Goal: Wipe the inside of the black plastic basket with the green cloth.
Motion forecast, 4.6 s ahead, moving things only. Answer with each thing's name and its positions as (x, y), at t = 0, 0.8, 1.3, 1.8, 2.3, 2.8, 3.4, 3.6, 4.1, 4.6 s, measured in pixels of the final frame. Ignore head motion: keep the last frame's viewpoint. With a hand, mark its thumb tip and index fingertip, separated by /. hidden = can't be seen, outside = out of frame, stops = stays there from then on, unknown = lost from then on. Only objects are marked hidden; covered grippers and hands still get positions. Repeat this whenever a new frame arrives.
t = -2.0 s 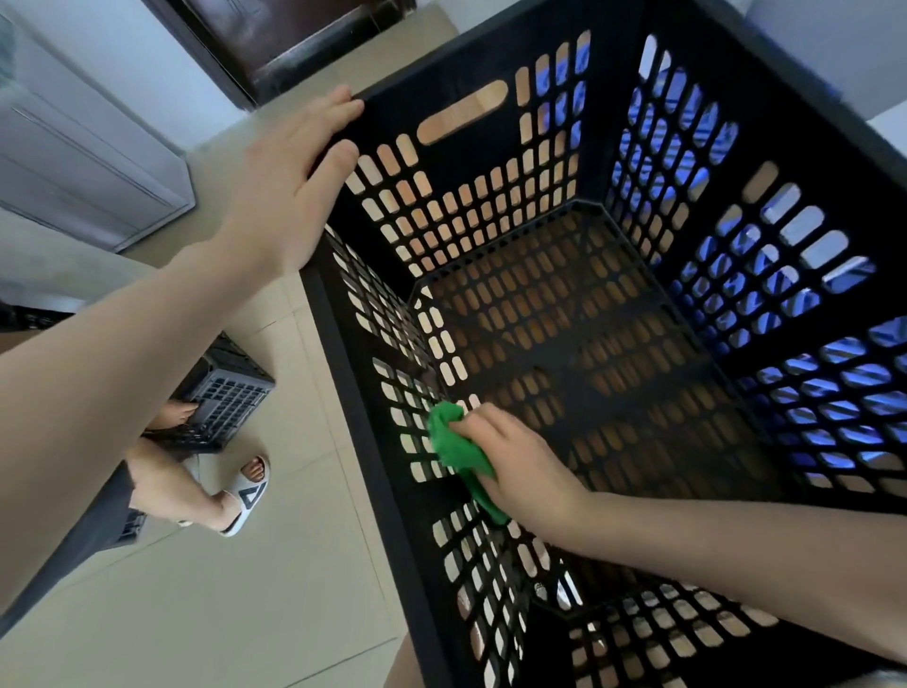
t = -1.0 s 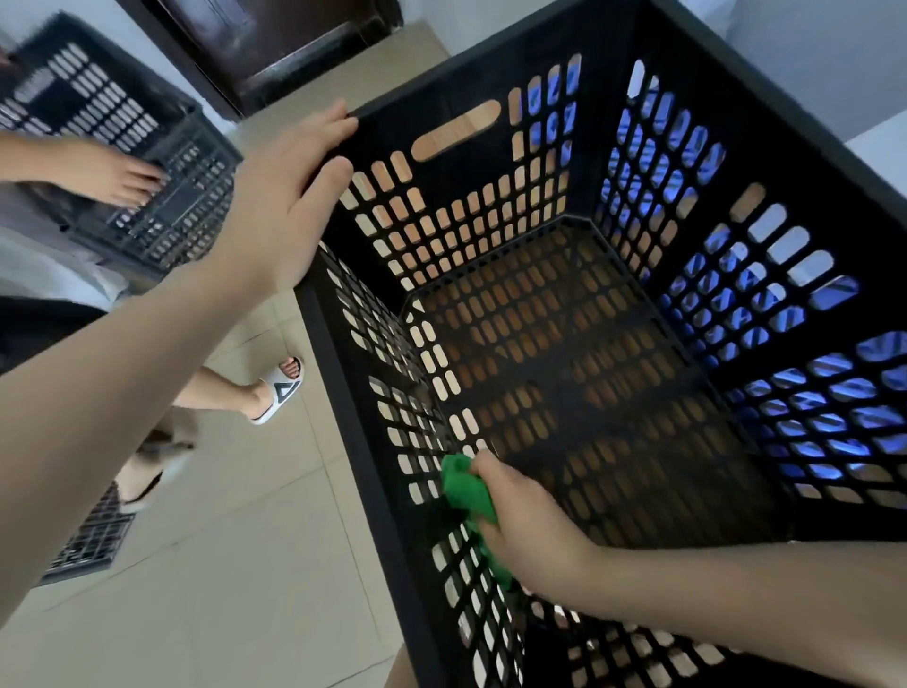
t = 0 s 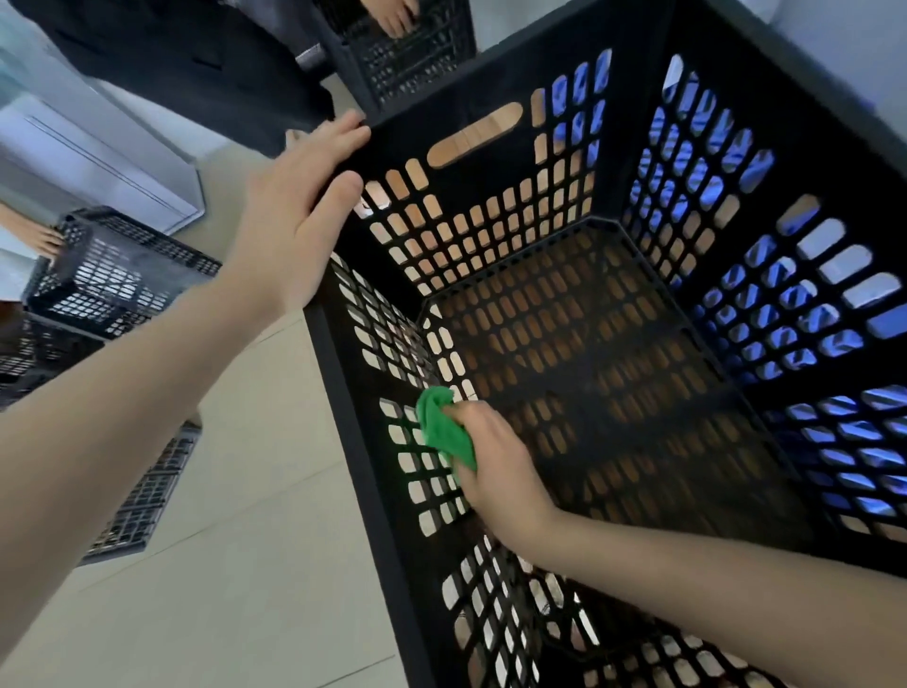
green cloth: (444, 426) (414, 411) (407, 377) (419, 352) (385, 343) (492, 346) (597, 310) (569, 348) (594, 624) outside
left hand: (346, 170)/(361, 125) (351, 170)/(367, 132) (351, 170)/(368, 134) (351, 162)/(369, 124) (351, 192)/(373, 140) (439, 236)/(485, 165) (656, 205)/(753, 197) (684, 292)/(787, 309) outside outside
right hand: (454, 456)/(440, 414) (421, 444)/(410, 379) (423, 381)/(405, 343) (425, 356)/(421, 328) (380, 326)/(370, 295) (517, 302)/(505, 272) (652, 282)/(696, 264) (615, 336)/(662, 346) (593, 604)/(690, 660) outside

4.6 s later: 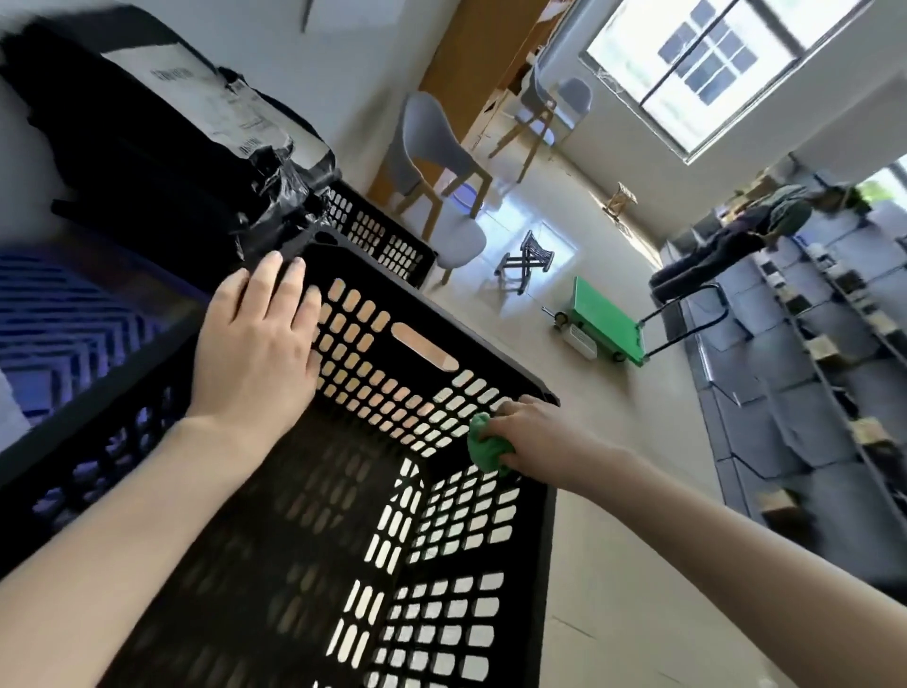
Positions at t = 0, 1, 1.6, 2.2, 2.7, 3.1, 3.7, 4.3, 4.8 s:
green cloth: (488, 444) (508, 449) (416, 516) (494, 515) (405, 561) (414, 567) (409, 629) (415, 635) (493, 610)
left hand: (303, 351)/(294, 288) (305, 330)/(304, 274) (307, 332)/(306, 273) (297, 335)/(293, 278) (299, 339)/(293, 281) (296, 346)/(292, 288) (298, 342)/(294, 281) (304, 355)/(306, 294) (313, 382)/(315, 337)
right hand: (494, 450)/(470, 422) (529, 434)/(499, 435) (422, 500)/(402, 495) (508, 489)/(477, 516) (406, 547)/(393, 536) (415, 564)/(398, 539) (410, 598)/(390, 592) (415, 621)/(382, 602) (492, 614)/(447, 600)

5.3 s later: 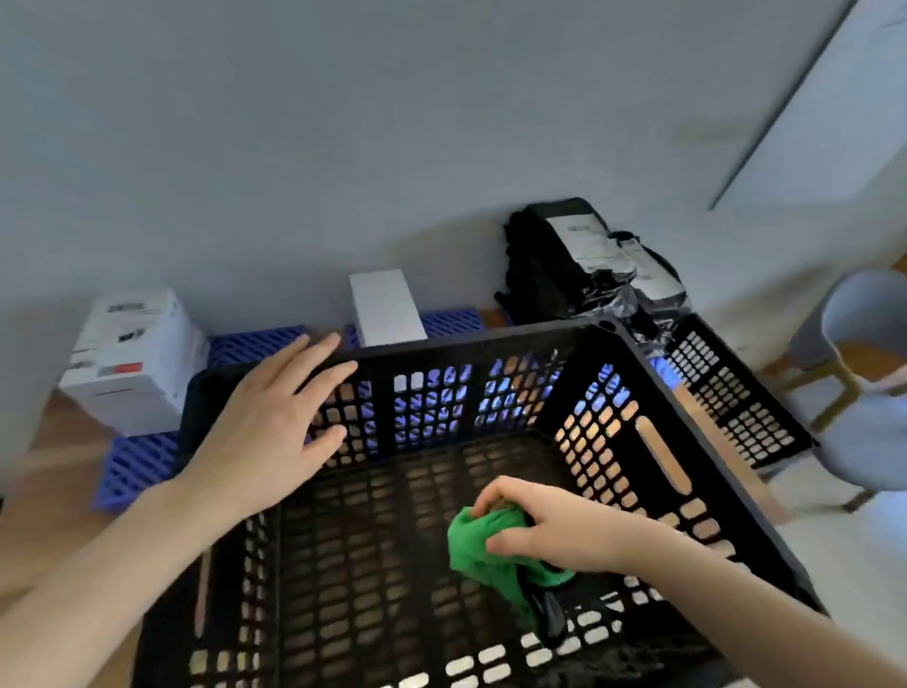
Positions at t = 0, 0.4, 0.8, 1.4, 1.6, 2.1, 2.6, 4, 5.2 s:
green cloth: (496, 556) (398, 494) (369, 489) (297, 506) (285, 602) (282, 620) (274, 558) (310, 549) (349, 592)
left hand: (343, 421)/(350, 361) (282, 457)/(273, 390) (252, 473)/(211, 420) (237, 462)/(200, 419) (228, 460)/(197, 419) (224, 464)/(199, 422) (226, 460)/(198, 422) stops
right hand: (483, 541)/(471, 514) (400, 504)/(385, 474) (372, 502)/(356, 477) (314, 518)/(298, 495) (304, 606)/(276, 594) (319, 619)/(281, 609) (287, 568)/(271, 554) (337, 563)/(313, 550) (374, 605)/(347, 601)

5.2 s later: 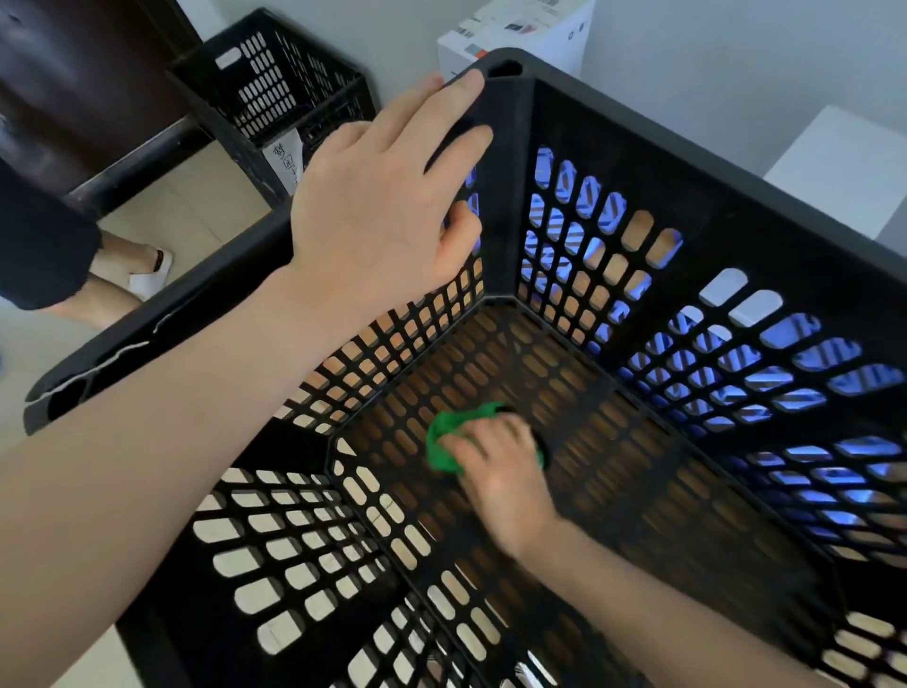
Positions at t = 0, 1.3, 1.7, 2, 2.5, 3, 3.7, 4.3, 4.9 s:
green cloth: (456, 436) (414, 521) (457, 503) (604, 400) (420, 566) (563, 427) (476, 582) (558, 587) (619, 425)
left hand: (463, 180)/(472, 120) (462, 203)/(475, 129) (407, 371)/(431, 270) (363, 512)/(395, 374) (386, 504)/(379, 394) (373, 488)/(369, 400) (400, 583)/(427, 440) (568, 426)/(644, 376) (627, 279)/(729, 285)
right hand: (460, 469)/(447, 439) (419, 567)/(400, 524) (482, 526)/(450, 503) (634, 443)/(615, 401) (456, 605)/(412, 560) (589, 446)/(560, 408) (508, 621)/(473, 605) (583, 644)/(555, 598) (612, 460)/(644, 424)

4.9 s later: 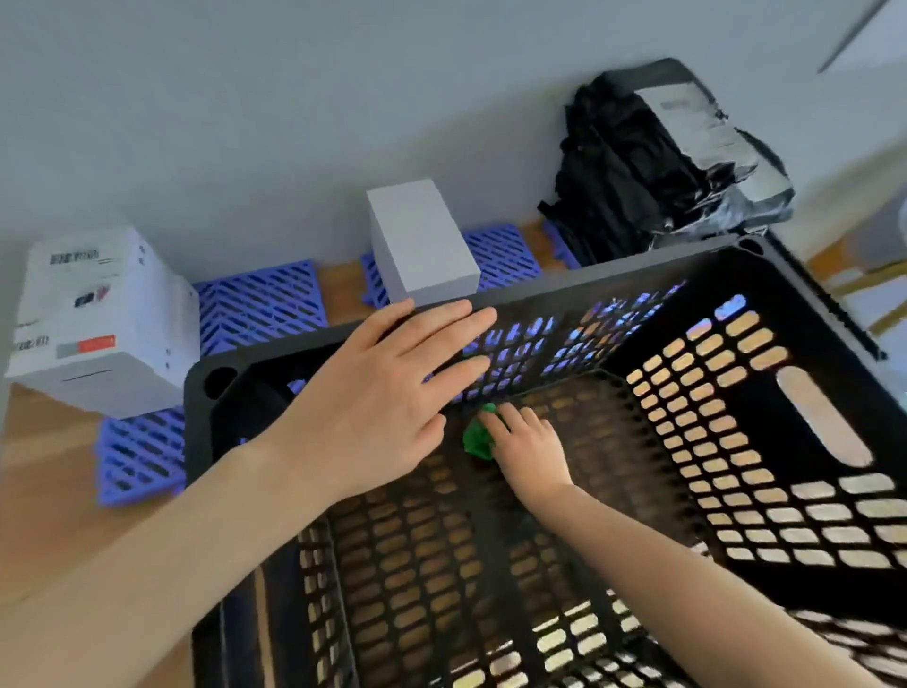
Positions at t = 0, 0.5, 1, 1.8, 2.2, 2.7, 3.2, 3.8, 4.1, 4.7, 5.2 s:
green cloth: (479, 436) (505, 458) (643, 668) (583, 493) (651, 581) (561, 388) (700, 585) (604, 391) (660, 466) (687, 488) (630, 404)
left hand: (441, 404)/(480, 356) (460, 392)/(495, 345) (566, 367)/(611, 339) (579, 373)/(603, 346) (582, 368)/(613, 345) (582, 371)/(609, 343) (565, 384)/(584, 356) (567, 375)/(581, 350) (564, 380)/(576, 357) (570, 385)/(572, 365) (563, 398)/(576, 369)
right hand: (499, 455)/(488, 420) (510, 479)/(506, 442) (623, 586)/(629, 559) (548, 518)/(566, 490) (610, 597)/(647, 584) (531, 403)/(556, 385) (652, 591)/(698, 569) (563, 395)/(586, 377) (644, 498)/(666, 474) (677, 484)/(708, 497) (621, 401)/(645, 398)

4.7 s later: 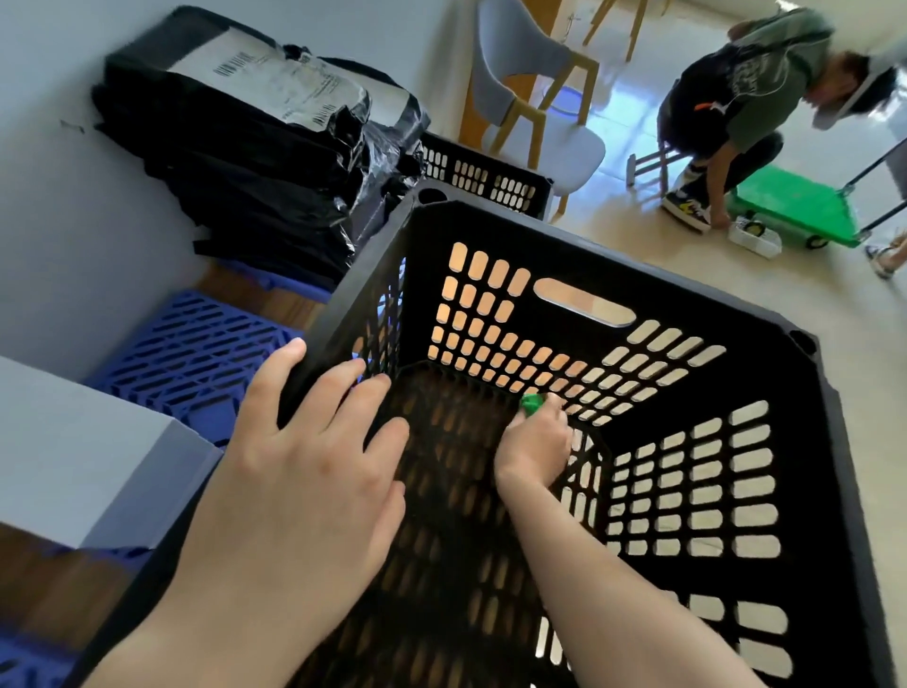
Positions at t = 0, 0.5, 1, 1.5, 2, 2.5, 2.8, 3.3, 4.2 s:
green cloth: (531, 404) (442, 379) (393, 400) (446, 415) (448, 489) (547, 400) (541, 442) (568, 432) (581, 436)
right hand: (524, 409)/(548, 396) (433, 384)/(448, 362) (394, 417)/(389, 388) (444, 449)/(449, 407) (436, 537)/(432, 494) (545, 430)/(555, 390) (525, 493)/(527, 447) (555, 460)/(577, 424) (580, 461)/(592, 428)

